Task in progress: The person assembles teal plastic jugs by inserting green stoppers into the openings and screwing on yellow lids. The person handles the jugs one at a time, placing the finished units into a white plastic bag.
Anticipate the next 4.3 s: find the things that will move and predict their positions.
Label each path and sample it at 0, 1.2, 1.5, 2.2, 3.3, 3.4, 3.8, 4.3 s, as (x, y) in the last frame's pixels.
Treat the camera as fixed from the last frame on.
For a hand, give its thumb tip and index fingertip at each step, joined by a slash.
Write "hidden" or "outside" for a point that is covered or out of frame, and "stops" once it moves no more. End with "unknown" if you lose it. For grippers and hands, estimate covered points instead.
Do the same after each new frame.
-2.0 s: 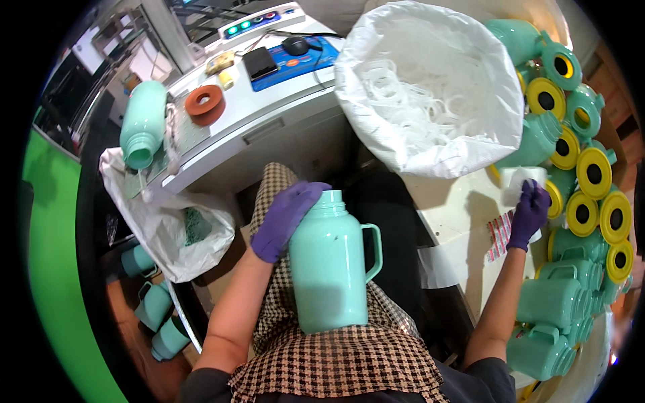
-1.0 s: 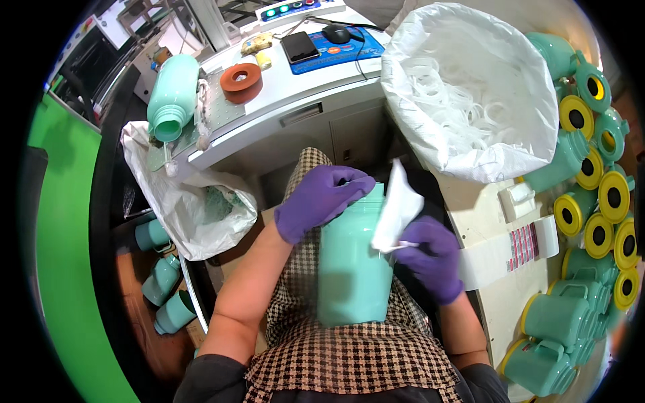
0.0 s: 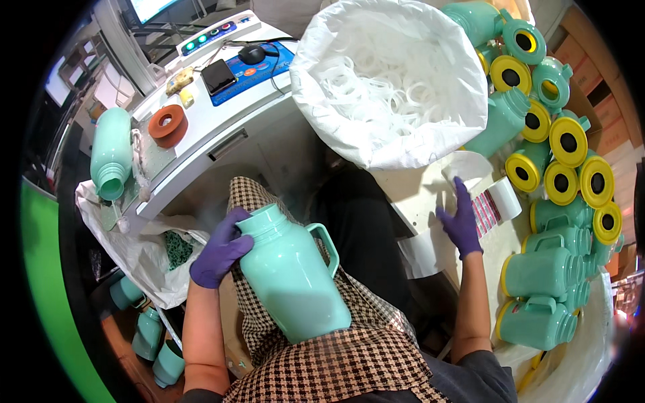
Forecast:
teal plastic jug: (292, 274) (207, 271) (223, 258) (211, 297) (208, 293) (204, 289) (201, 287) (205, 278)
translucent white plastic ring: hidden hidden hidden hidden (323, 83) (266, 204) (276, 259) (210, 282)
left hand: (249, 240)/(253, 227) (272, 274)/(271, 250) (286, 278)/(291, 251) (237, 295)/(198, 279) (226, 296)/(185, 281) (221, 291)/(171, 275) (221, 288)/(165, 275) (228, 282)/(177, 256)
right hand: (443, 206)/(452, 183) (287, 277)/(272, 271) (299, 284)/(293, 273) (310, 275)/(302, 239) (324, 110)/(322, 87) (275, 198)/(272, 171) (294, 267)/(288, 259) (227, 292)/(213, 288)

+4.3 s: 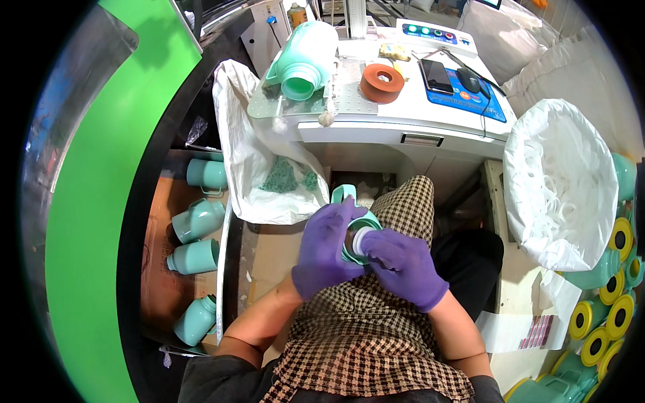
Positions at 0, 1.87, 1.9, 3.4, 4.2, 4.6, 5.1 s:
teal plastic jug: (358, 234) (400, 253) (407, 255) (303, 246) (306, 58) (303, 53) (352, 48)
teal plastic jug: (306, 58) (306, 58) (306, 58) (306, 58) (469, 311) (450, 309) (444, 322)
small red sticker: hidden (532, 340) (530, 341) hidden (412, 299) (391, 302) hidden
left hand: (367, 250)/(356, 198) (352, 301)/(358, 304) (357, 305)/(363, 308) (270, 293)/(245, 269) (317, 110)/(299, 87) (327, 95)/(304, 65) (434, 339)/(479, 283)
right hand: (371, 259)/(365, 248) (523, 339)/(528, 339) (521, 342)/(526, 343) (382, 152)/(372, 124) (533, 321)/(540, 305) (500, 329)/(501, 308) (434, 324)/(457, 297)

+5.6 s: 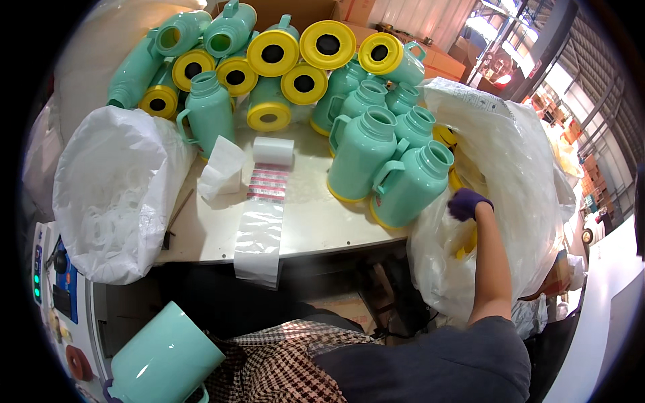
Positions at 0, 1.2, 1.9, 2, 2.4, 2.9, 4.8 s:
teal plastic jug: (164, 361) (155, 333) (150, 362) (149, 373) (165, 375) (168, 248) hidden
yellow screw-on lid: hidden hidden (149, 292) (143, 309) (199, 294) (301, 258) hidden
left hand: (119, 392)/(110, 383) (158, 386)/(125, 381) outside/(156, 389) outside/(157, 399) outside (146, 364)/(146, 339) unknown
right hand: (449, 212)/(450, 218) (455, 174)/(463, 170) (181, 314)/(149, 266) (176, 330)/(142, 285) (198, 270)/(177, 259) (250, 232)/(236, 164) unknown

